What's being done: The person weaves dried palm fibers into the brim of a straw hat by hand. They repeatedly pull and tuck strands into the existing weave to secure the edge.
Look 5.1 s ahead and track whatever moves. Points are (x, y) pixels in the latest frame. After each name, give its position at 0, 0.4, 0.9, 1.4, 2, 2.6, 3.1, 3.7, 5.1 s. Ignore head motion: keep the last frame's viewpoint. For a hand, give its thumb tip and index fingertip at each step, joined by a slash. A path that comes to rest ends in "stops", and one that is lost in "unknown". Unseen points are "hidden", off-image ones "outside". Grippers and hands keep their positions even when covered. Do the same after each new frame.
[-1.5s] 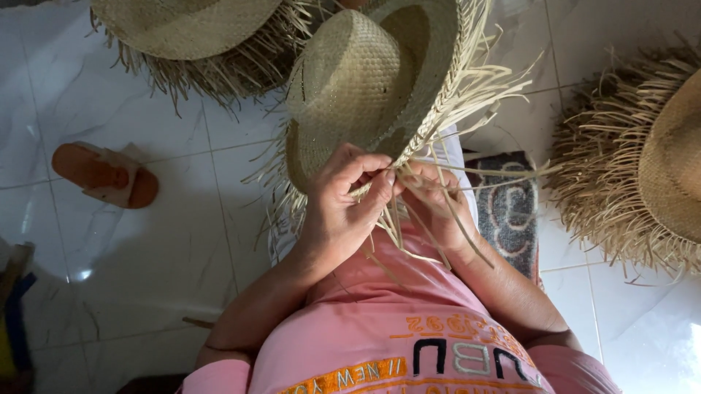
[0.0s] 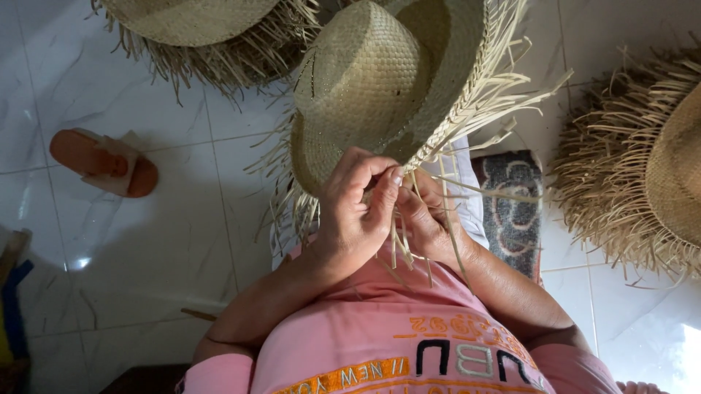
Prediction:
pale woven straw hat with fringed brim: (386, 88) (386, 90) (390, 87) (380, 85) (376, 85) (385, 85) (388, 83) (376, 83) (398, 76)
bunch of loose dried palm strands: (444, 197) (443, 196) (458, 180) (446, 181) (449, 192) (452, 184) (459, 187) (451, 185) (482, 185)
left hand: (395, 169)/(398, 170) (397, 164)/(399, 167) (407, 168)/(408, 158) (399, 162)/(399, 159) (400, 165)/(400, 163) (411, 159)/(411, 158) (407, 162)/(412, 158) (404, 162)/(402, 161) (418, 163)/(433, 148)
right hand: (396, 190)/(395, 210) (392, 187)/(397, 210) (416, 183)/(423, 170) (411, 184)/(407, 179) (415, 192)/(408, 187) (418, 197)/(416, 200) (413, 184)/(415, 178) (419, 180)/(410, 176) (460, 167)/(450, 167)

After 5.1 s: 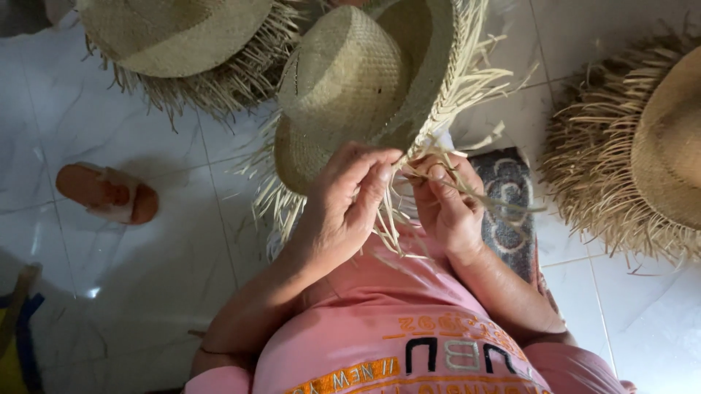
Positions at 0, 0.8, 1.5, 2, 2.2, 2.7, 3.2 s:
pale woven straw hat with fringed brim: (364, 88) (364, 105) (358, 119) (390, 104) (390, 93) (377, 105) (364, 118)
bunch of loose dried palm strands: (458, 184) (510, 118) (534, 121) (551, 181) (506, 212) (456, 235) (430, 244)
left hand: (385, 168)/(399, 152) (323, 215)/(340, 185) (326, 249)/(342, 212) (321, 231)/(344, 220) (325, 218)/(339, 210) (391, 175)/(394, 181) (403, 177)/(385, 187)
right hand: (435, 168)/(427, 169) (507, 129)/(486, 129) (519, 129)/(503, 135) (530, 201)/(513, 195) (482, 212)/(467, 209) (428, 246)/(414, 232) (396, 259)/(388, 233)

